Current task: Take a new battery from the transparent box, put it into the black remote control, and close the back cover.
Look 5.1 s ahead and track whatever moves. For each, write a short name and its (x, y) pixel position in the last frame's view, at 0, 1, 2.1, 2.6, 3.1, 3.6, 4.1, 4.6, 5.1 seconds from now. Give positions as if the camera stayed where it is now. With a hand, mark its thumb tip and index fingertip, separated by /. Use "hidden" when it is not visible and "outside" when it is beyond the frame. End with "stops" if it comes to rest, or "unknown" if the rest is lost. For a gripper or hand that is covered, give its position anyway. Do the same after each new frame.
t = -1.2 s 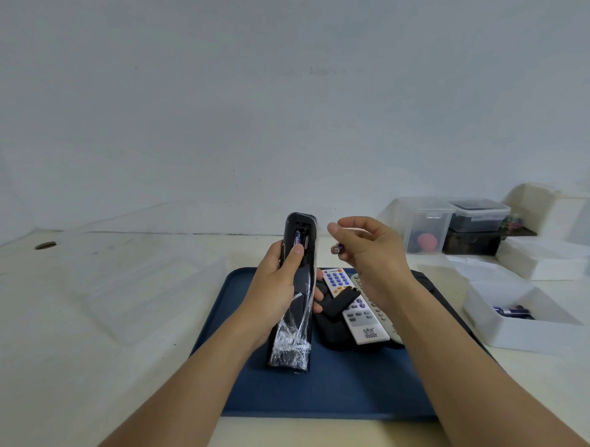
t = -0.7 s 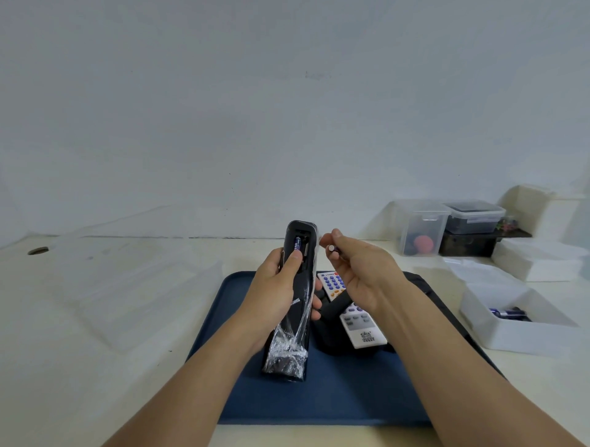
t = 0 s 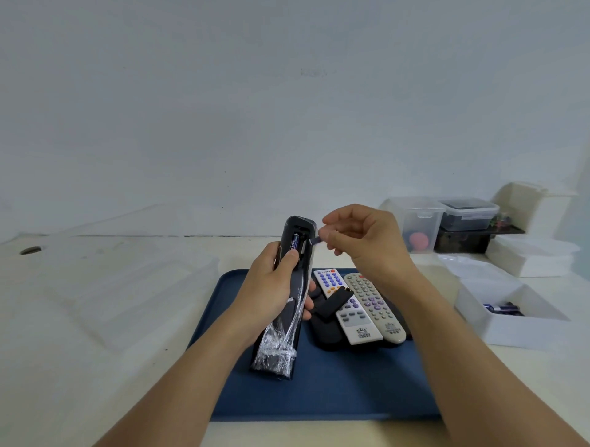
black remote control in plastic wrap: (287, 298) (294, 294) (282, 291) (283, 291) (293, 286) (306, 288) (308, 292) (301, 295) (278, 253)
small blue battery: (317, 241) (302, 241) (286, 241) (290, 240) (298, 237) hidden hidden hidden hidden
black battery cover: (334, 302) (334, 302) (336, 299) (329, 256) (316, 244) (312, 238) (311, 239) (312, 233) (301, 209)
left hand: (296, 248)/(303, 254) (302, 245)/(312, 243) (282, 247)/(288, 254) (285, 247)/(293, 255) (306, 246)/(303, 240) (330, 253)/(314, 237) (318, 250)/(315, 245) (305, 247)/(316, 252) (287, 233)/(286, 220)
right hand: (325, 234)/(327, 224) (304, 234)/(306, 229) (323, 311)/(327, 282) (343, 252)/(338, 246) (320, 250)/(319, 259) (315, 235)/(311, 251) (311, 226)/(330, 259) (303, 238)/(302, 242) (293, 227)/(294, 230)

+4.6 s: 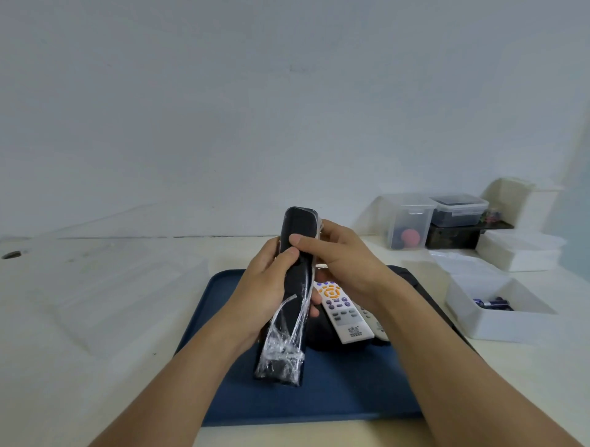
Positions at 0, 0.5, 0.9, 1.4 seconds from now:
black remote control in plastic wrap: (291, 295) (268, 253) (229, 293) (226, 325)
black battery cover: (301, 232) (290, 208) hidden hidden
left hand: (295, 246)/(306, 251) (276, 232)/(275, 219) (238, 251)/(243, 256) (240, 306)/(238, 287)
right hand: (293, 237)/(293, 241) (282, 226)/(284, 229) (243, 300)/(240, 288) (244, 344)/(241, 334)

